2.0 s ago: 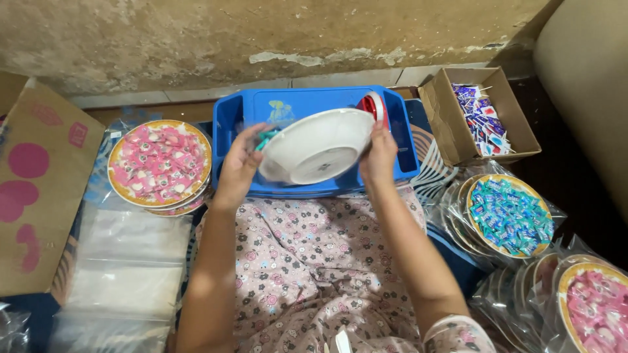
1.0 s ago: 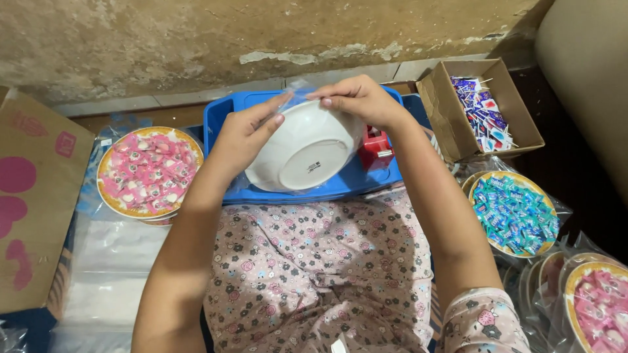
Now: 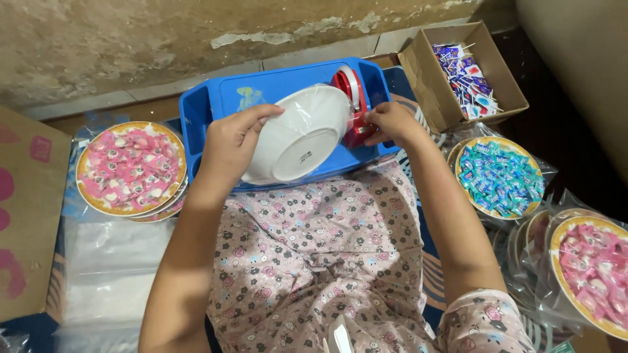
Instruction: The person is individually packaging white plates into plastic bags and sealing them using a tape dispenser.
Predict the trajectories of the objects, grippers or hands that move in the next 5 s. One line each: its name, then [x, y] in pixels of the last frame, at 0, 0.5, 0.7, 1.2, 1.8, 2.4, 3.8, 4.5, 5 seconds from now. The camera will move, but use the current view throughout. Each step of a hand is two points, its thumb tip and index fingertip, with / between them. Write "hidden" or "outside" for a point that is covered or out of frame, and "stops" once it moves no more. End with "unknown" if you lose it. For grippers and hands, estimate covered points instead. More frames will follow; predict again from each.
left hand: [259, 116]/[279, 109] [259, 116]/[279, 110] [261, 116]/[279, 110] [250, 123]/[282, 111] [261, 133]/[294, 120] [272, 139]/[300, 126] [272, 137]/[295, 124] [265, 135]/[289, 120] [267, 130]/[292, 116]
right hand: [368, 115]/[369, 121] [371, 137]/[369, 143] [365, 135]/[368, 145] [362, 147]/[367, 145] [333, 127]/[342, 119] [318, 131]/[338, 124] [313, 124]/[330, 122] [316, 137]/[333, 134] [315, 130]/[328, 141]

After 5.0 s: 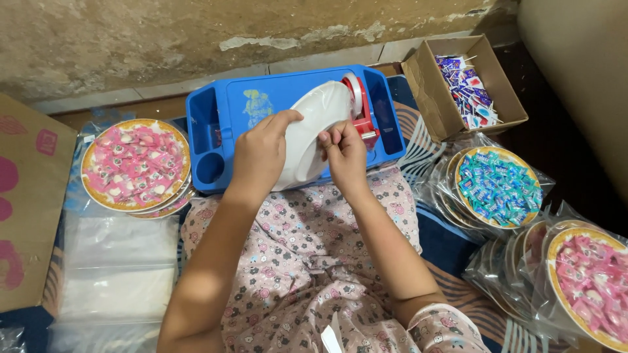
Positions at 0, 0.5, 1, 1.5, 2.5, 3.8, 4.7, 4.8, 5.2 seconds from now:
white plate of teal candies in clear bag: [308, 134] [313, 134] [307, 145] [292, 137] [306, 126] stops
left hand: [276, 128]/[301, 115] [280, 127]/[305, 116] [284, 131]/[305, 119] [222, 153]/[230, 124] [275, 112]/[272, 99] [277, 118]/[284, 109] [265, 118]/[278, 111] stops
right hand: [322, 130]/[334, 142] [326, 135]/[343, 143] [309, 113]/[303, 102] [340, 103]/[337, 97] [296, 66]/[294, 62] [363, 71]/[358, 62] [377, 127]/[378, 133] [382, 135]/[384, 139] [375, 138]/[377, 154]

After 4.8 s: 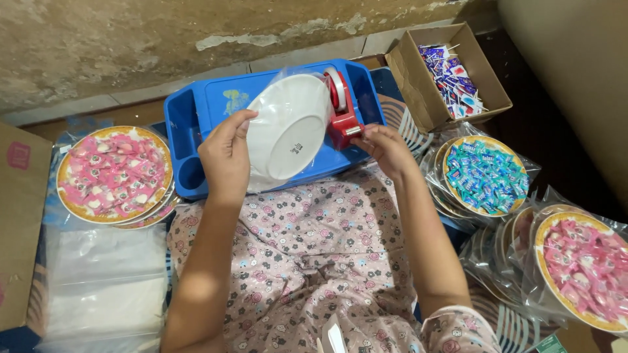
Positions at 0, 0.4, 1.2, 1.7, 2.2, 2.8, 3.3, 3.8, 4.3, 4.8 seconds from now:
white plate of teal candies in clear bag: [286, 129] [287, 130] [299, 129] [308, 132] [311, 132] [308, 129] [305, 144] [276, 146] [136, 166] [128, 166]
left hand: [243, 121]/[256, 112] [246, 122]/[259, 114] [256, 129]/[274, 120] [270, 137]/[292, 126] [266, 135]/[291, 126] [274, 127]/[293, 120] [285, 163]/[304, 167] [227, 196]/[189, 173] [79, 216]/[57, 203] [81, 209]/[56, 205]
right hand: [367, 130]/[368, 134] [359, 133]/[362, 149] [356, 118]/[355, 128] [313, 126]/[324, 140] [317, 133]/[334, 127] [313, 133]/[335, 132] [366, 134]/[348, 130] [311, 164]/[320, 142] [171, 168]/[170, 145] [153, 171]/[159, 139]

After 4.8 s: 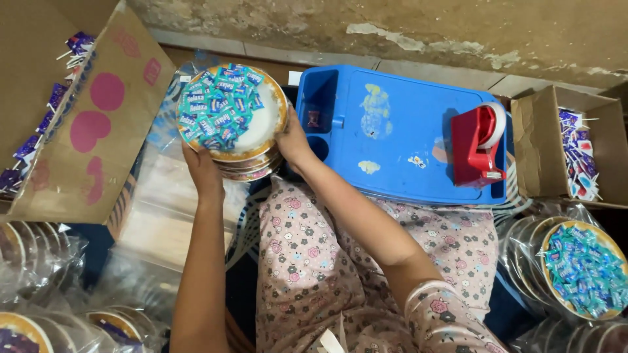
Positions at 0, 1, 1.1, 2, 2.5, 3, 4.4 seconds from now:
white plate of teal candies in clear bag: [233, 112] [211, 111] [211, 111] [211, 111] [211, 111] [226, 104] [246, 111]
blue plastic lap tray: [400, 135] [400, 135] [388, 137] [395, 112] [391, 93] [395, 94] [421, 91]
red tape dispenser: [478, 144] [478, 144] [468, 145] [469, 116] [465, 90] [463, 92] [478, 84]
left hand: [204, 143]/[185, 130] [277, 160]/[270, 153] [290, 155]/[281, 146] [291, 137]/[295, 121] [297, 126]/[297, 106] [274, 143]/[253, 116] [360, 144]/[350, 111]
right hand: [273, 133]/[287, 104] [504, 193]/[516, 184] [492, 182]/[503, 176] [485, 154]/[490, 148] [479, 127]/[484, 122] [505, 126]/[501, 126] [458, 136]/[483, 126]

